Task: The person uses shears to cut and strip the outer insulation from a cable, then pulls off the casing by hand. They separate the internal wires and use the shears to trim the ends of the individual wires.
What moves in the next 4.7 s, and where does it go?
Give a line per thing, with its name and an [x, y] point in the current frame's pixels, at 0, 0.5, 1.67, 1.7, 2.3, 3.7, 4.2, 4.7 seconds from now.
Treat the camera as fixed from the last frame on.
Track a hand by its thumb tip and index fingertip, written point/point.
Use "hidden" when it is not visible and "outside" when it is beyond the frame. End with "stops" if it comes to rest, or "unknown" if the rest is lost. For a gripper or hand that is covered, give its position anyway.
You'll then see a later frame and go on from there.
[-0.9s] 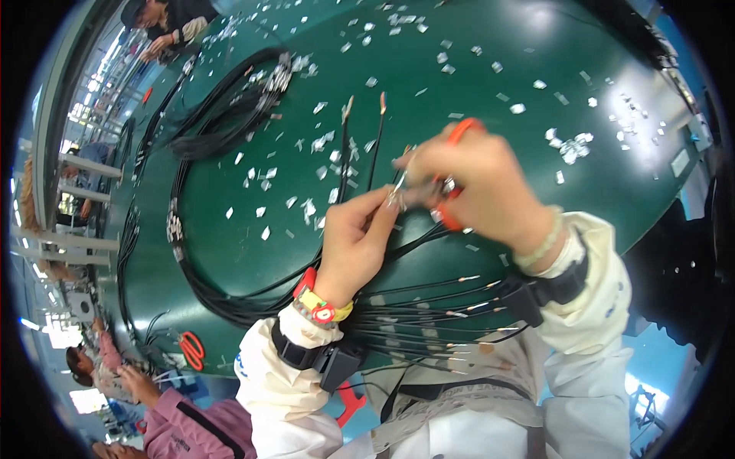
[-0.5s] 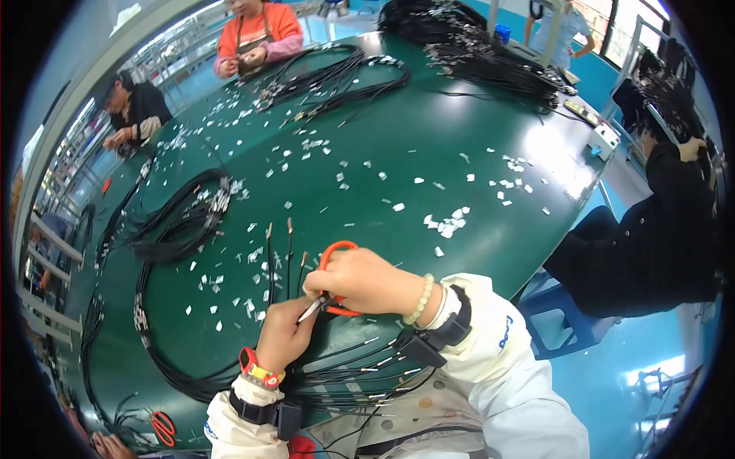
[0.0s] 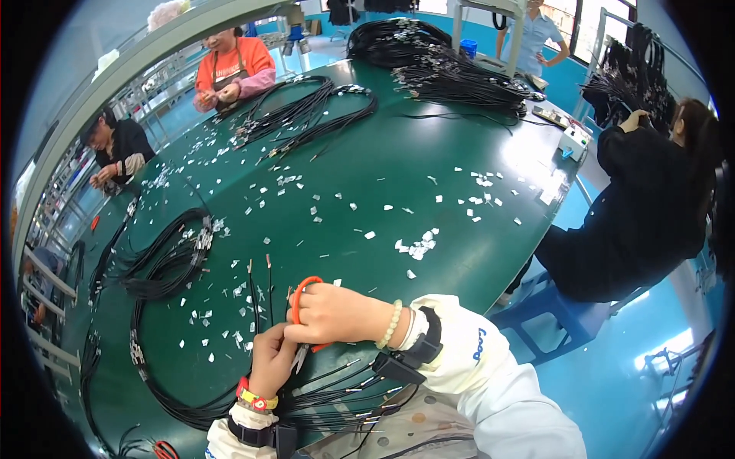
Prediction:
orange-handled shears: [303, 327] [344, 329] [350, 333] [349, 332] [339, 302] [343, 295] [341, 299] [333, 314]
black cable with stripped end: [287, 333] [315, 328] [320, 332] [320, 332] [298, 322] [301, 316] [303, 315] [316, 318]
left hand: [299, 329]/[304, 329] [320, 328]/[329, 321] [315, 335]/[320, 324] [314, 337]/[320, 326] [298, 326]/[314, 323] [301, 316]/[312, 313] [303, 318]/[313, 316] [311, 318]/[317, 316]
right hand: [307, 326]/[306, 323] [331, 325]/[332, 328] [340, 364]/[339, 316] [340, 363]/[338, 315] [348, 296]/[318, 267] [355, 289]/[331, 270] [351, 291]/[327, 273] [342, 310]/[317, 291]

